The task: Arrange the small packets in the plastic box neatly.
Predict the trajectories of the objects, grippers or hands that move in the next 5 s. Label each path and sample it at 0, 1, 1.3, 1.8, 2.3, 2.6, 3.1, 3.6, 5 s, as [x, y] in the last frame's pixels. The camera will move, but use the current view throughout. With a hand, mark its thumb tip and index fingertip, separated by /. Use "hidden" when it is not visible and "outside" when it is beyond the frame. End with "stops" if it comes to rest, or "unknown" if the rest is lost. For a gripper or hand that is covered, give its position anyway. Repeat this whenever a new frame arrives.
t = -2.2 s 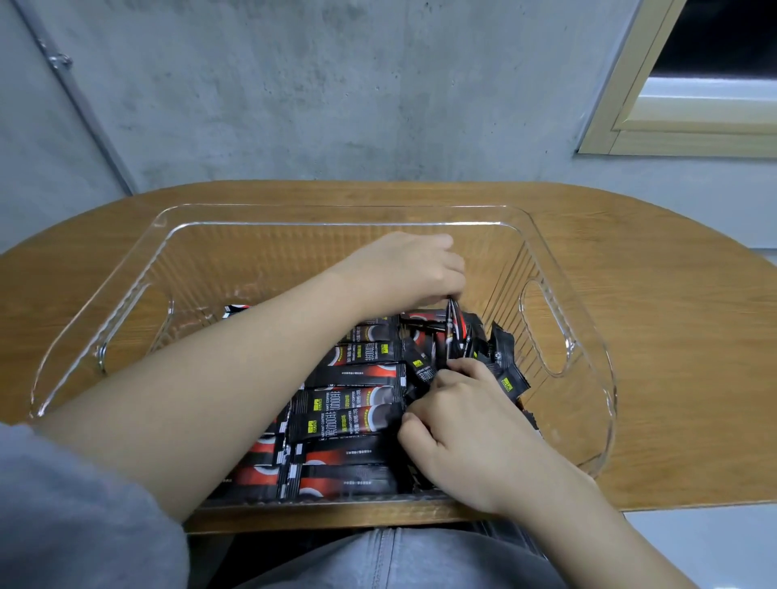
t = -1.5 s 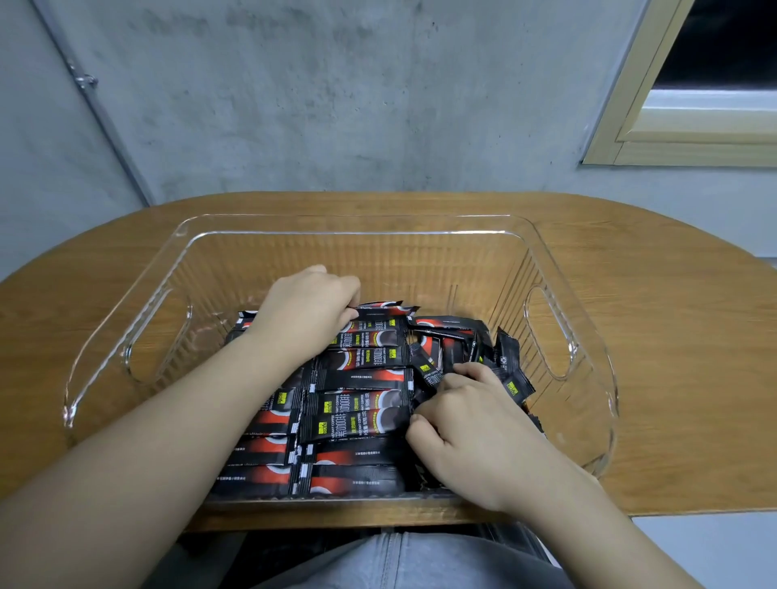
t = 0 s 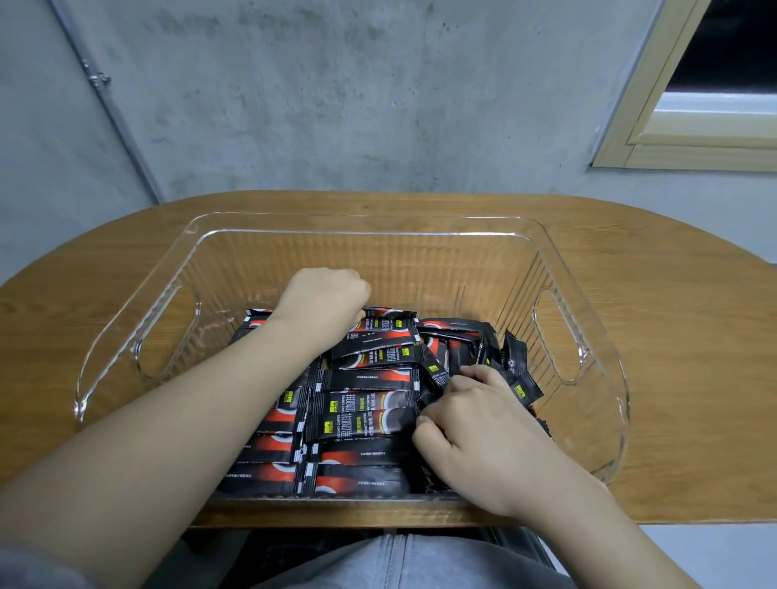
pair of black and red packets: [376, 328] [386, 336] [391, 339] [385, 335] hidden hidden hidden [378, 331] [378, 331]
black packet with yellow label: [431, 364] [431, 364] [431, 364] [431, 364] [431, 364] [441, 373] [451, 366] [411, 318] hidden
left hand: [363, 301]/[352, 299] [386, 346]/[383, 325] [380, 333]/[378, 326] [373, 330]/[362, 329] [415, 350]/[429, 337] [450, 379]/[463, 357] [448, 368]/[457, 356] [391, 304]/[402, 300] [437, 399]/[450, 378]

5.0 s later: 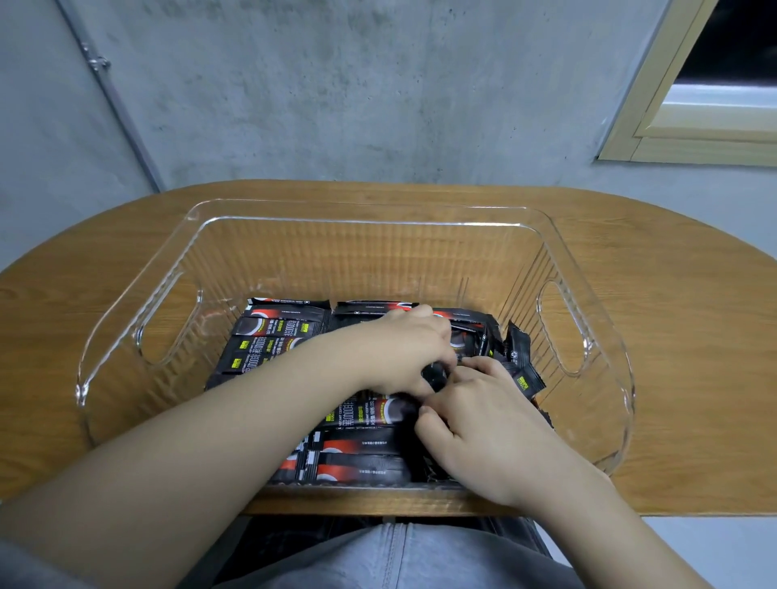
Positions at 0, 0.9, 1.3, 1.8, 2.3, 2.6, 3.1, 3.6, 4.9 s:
black and red packet: [435, 374] [372, 341] [388, 344] [381, 345] [374, 347] stops
pair of black and red packets: [461, 318] [461, 318] [461, 318] [463, 318] [436, 282] [370, 349] [362, 386] [347, 443] [361, 442]
left hand: [439, 390]/[452, 369] [360, 351]/[354, 314] [383, 352]/[379, 336] [446, 313]/[443, 304] [416, 270]/[416, 268] [353, 348]/[338, 348] [369, 389]/[345, 385] [359, 463]/[351, 428] [401, 349]/[415, 339]

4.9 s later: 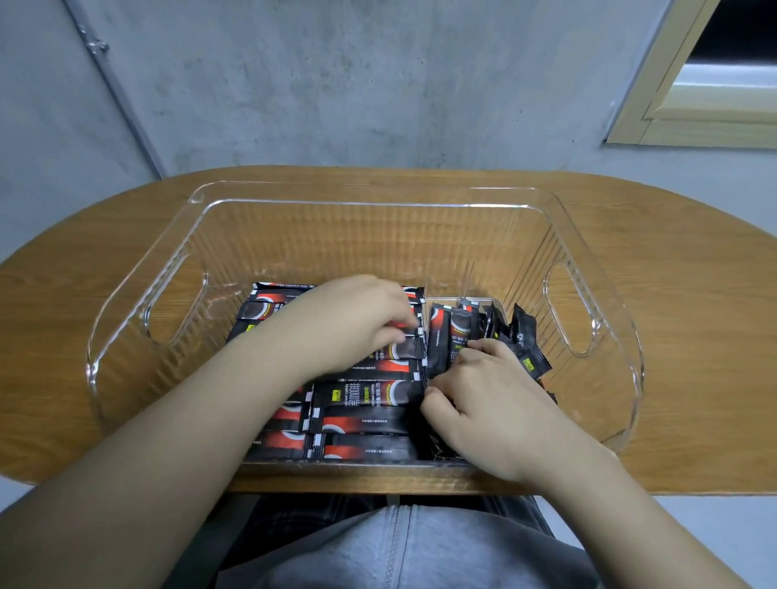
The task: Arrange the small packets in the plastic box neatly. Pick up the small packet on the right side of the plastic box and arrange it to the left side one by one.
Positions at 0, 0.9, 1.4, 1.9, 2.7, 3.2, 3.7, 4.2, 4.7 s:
black packet with coffee cup print: [461, 327] [459, 314] [350, 423] [367, 445] [405, 459] stops
left hand: [408, 331]/[421, 322] [459, 277]/[455, 274] [299, 397]/[309, 400] [339, 423]/[341, 430] [407, 374]/[413, 379] [411, 381]/[433, 390] [479, 445]/[487, 370] [488, 432]/[461, 355] [500, 427]/[486, 364]
right hand: [436, 391]/[462, 417] [436, 390]/[466, 418] [434, 390]/[462, 418] [438, 391]/[460, 422] [427, 399]/[455, 426] [429, 384]/[478, 429] [444, 368]/[458, 388] [558, 403]/[506, 377] [580, 325]/[542, 334]

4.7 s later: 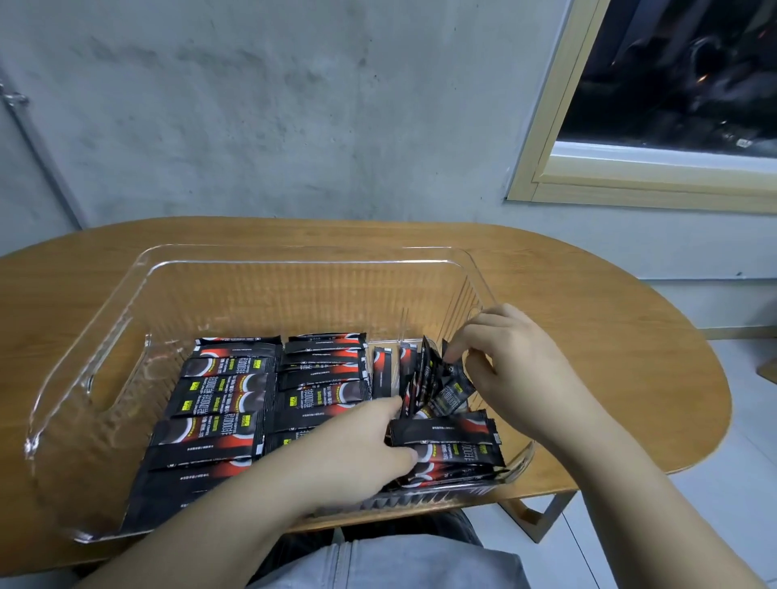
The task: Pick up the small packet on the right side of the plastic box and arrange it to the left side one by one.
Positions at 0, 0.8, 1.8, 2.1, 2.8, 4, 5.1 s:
large bunch of black packets: [443, 419] [451, 421] [435, 434] [434, 439] [434, 448] [438, 446] [428, 382]
left hand: [421, 449]/[410, 395] [418, 436]/[422, 431] [417, 427]/[416, 398] [413, 436]/[414, 408] [414, 444]/[405, 422] [423, 453]/[413, 426] [362, 401]/[380, 390]
right hand: [477, 355]/[449, 365] [475, 353]/[449, 372] [465, 475]/[395, 384] [472, 489]/[404, 398] [452, 489]/[390, 435] [451, 483]/[420, 453] [447, 407]/[445, 388]

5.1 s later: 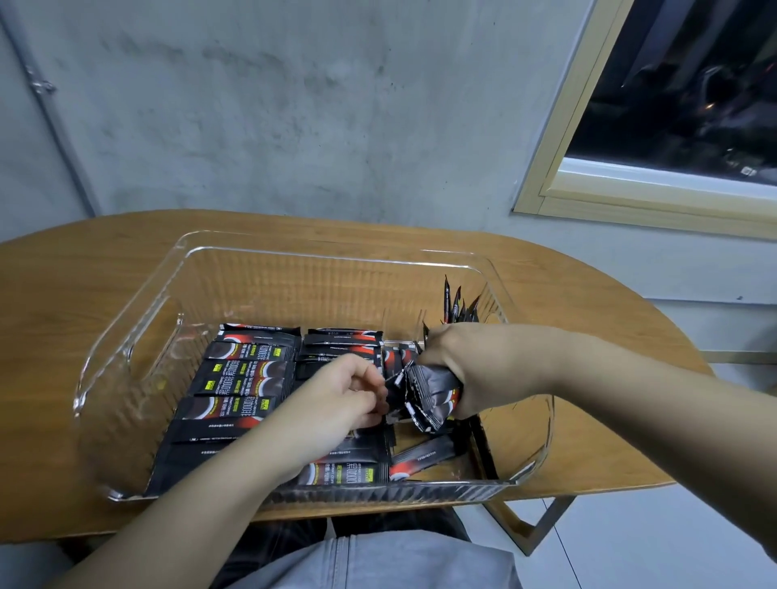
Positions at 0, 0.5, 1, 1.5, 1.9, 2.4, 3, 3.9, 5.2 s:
clear plastic box: [321, 367] [321, 367] [306, 358] [249, 339] stops
large bunch of black packets: [433, 376] [437, 336] [404, 295] [353, 252] [366, 308] [353, 385] [360, 395] [364, 371] [382, 301]
small bunch of black packets: hidden hidden hidden hidden hidden hidden [388, 308] [376, 292] [306, 283]
left hand: [367, 394]/[385, 384] [377, 395]/[390, 383] [354, 393]/[362, 381] [298, 341]/[303, 313] [308, 286]/[333, 285] [419, 306]/[401, 331] [398, 334]/[404, 335] [382, 296]/[388, 310] [331, 252]/[343, 235]
right hand: [449, 404]/[449, 384] [439, 374]/[452, 354] [392, 330]/[412, 315] [332, 282]/[337, 266] [350, 346]/[364, 326] [351, 411]/[360, 396] [355, 408]/[367, 394] [365, 390]/[364, 375] [362, 320]/[373, 329]

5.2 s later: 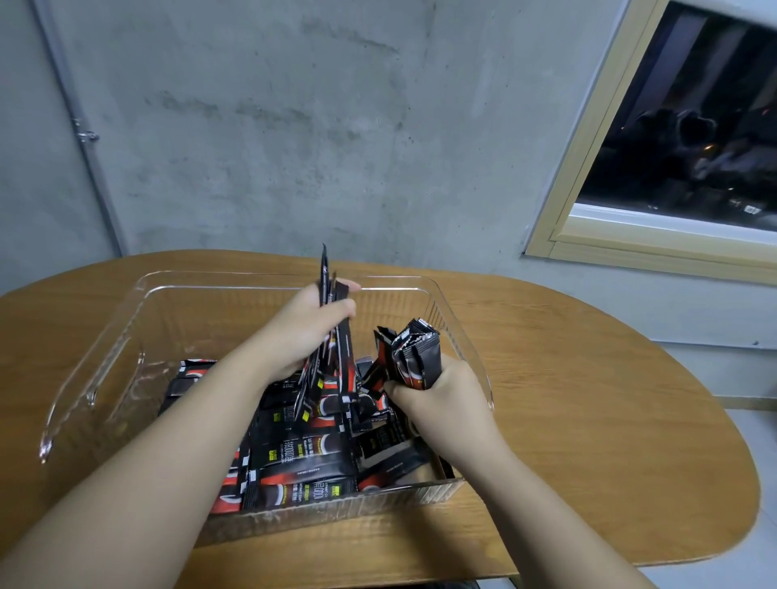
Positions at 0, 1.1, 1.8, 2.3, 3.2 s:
large bunch of black packets: [408, 362] [404, 377] [411, 373] [421, 363] [412, 371]
small bunch of black packets: [330, 338] [374, 358] [391, 366] [399, 362] [391, 365]
left hand: [356, 307]/[368, 290] [392, 331]/[404, 338] [392, 331]/[420, 332] [375, 396]/[381, 386] [377, 396]/[380, 417]
right hand: [387, 380]/[400, 391] [377, 360]/[386, 341] [386, 379]/[396, 354] [391, 367]/[407, 349] [378, 380]/[387, 371]

